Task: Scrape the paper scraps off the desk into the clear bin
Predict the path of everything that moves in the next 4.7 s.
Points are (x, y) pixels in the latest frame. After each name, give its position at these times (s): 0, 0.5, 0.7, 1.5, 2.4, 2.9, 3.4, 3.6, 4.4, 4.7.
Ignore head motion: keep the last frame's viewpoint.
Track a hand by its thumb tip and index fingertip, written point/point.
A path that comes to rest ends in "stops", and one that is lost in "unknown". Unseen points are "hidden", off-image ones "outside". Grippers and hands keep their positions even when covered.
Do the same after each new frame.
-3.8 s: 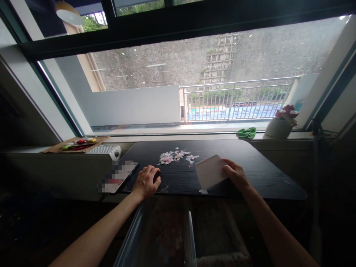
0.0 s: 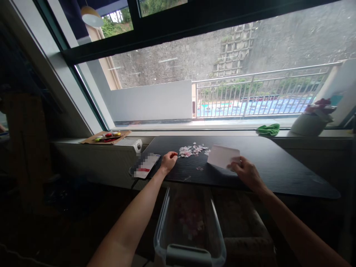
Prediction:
white plastic scraper card: (224, 158) (219, 161) (215, 162) (211, 164) (212, 164) (195, 160) (203, 164) (204, 165) (197, 165) (197, 165)
left hand: (175, 157)/(178, 155) (177, 165)/(178, 165) stops
right hand: (231, 164)/(230, 162) (228, 165)/(226, 163) (226, 164)/(224, 162) (221, 168)/(219, 165) (220, 167)/(219, 163) (203, 163)/(203, 160) (213, 166)/(211, 164) (215, 166)/(212, 165) (206, 166)/(204, 163) (207, 166)/(205, 164)

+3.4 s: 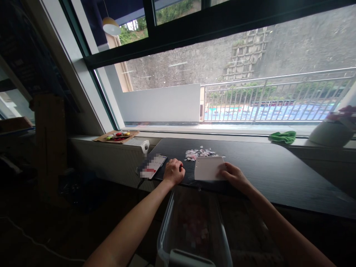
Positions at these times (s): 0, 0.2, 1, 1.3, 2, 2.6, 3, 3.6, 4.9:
white plastic scraper card: (210, 168) (211, 170) (203, 169) (204, 170) (233, 154) (224, 155) (222, 159) (217, 161) (220, 162)
right hand: (220, 171)/(219, 170) (222, 171)/(219, 170) (213, 171)/(211, 168) (214, 172)/(212, 169) (242, 159)/(242, 158) (232, 161)/(231, 158) (232, 164)/(231, 161) (226, 165)/(226, 164) (231, 166)/(229, 165)

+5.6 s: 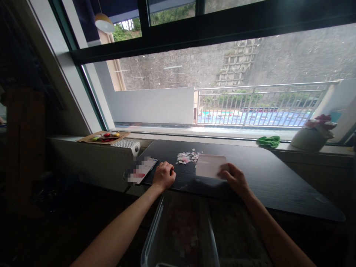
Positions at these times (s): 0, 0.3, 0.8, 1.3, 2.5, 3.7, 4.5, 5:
white plastic scraper card: (211, 166) (212, 169) (211, 173) (208, 174) (208, 177) (214, 166) (219, 165) (216, 165)
right hand: (222, 171)/(220, 170) (224, 172)/(221, 171) (221, 175)/(218, 174) (218, 176)/(216, 175) (219, 182)/(216, 180) (224, 171)/(223, 169) (230, 169)/(227, 167) (227, 169)/(224, 167)

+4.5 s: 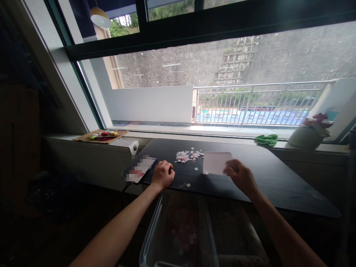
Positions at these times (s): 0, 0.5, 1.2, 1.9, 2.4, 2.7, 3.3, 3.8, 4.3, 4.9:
white plastic scraper card: (217, 163) (214, 163) (230, 167) (244, 173) (234, 182) (236, 181) (235, 181) (221, 166) (212, 169) (225, 176)
right hand: (228, 167)/(226, 165) (226, 167)/(223, 165) (244, 172)/(241, 170) (257, 178)/(252, 176) (246, 182)/(242, 180) (249, 182)/(245, 179) (248, 182)/(242, 179) (229, 169)/(231, 167) (221, 172)/(219, 168) (233, 179)/(231, 176)

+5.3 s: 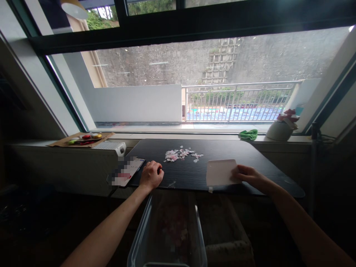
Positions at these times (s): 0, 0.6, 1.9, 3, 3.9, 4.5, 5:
white plastic scraper card: (222, 172) (225, 174) (208, 159) (202, 160) (206, 161) (206, 162) (210, 161)
right hand: (232, 174)/(228, 172) (235, 176)/(232, 173) (214, 164)/(214, 164) (210, 165)/(209, 164) (213, 165)/(212, 164) (216, 165)/(215, 165) (219, 165)/(217, 164)

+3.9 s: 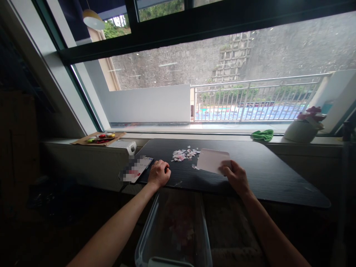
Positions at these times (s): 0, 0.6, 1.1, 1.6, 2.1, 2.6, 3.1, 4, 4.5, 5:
white plastic scraper card: (214, 162) (214, 163) (218, 162) (213, 163) (218, 161) (214, 162) (217, 163) (214, 159) (215, 163) (219, 166)
right hand: (222, 167)/(220, 166) (225, 167)/(223, 166) (227, 166)/(225, 166) (224, 167)/(222, 166) (226, 165)/(225, 165) (224, 167)/(222, 165) (227, 167)/(225, 165) (222, 166)/(221, 164) (226, 167)/(224, 166) (231, 166)/(228, 167)

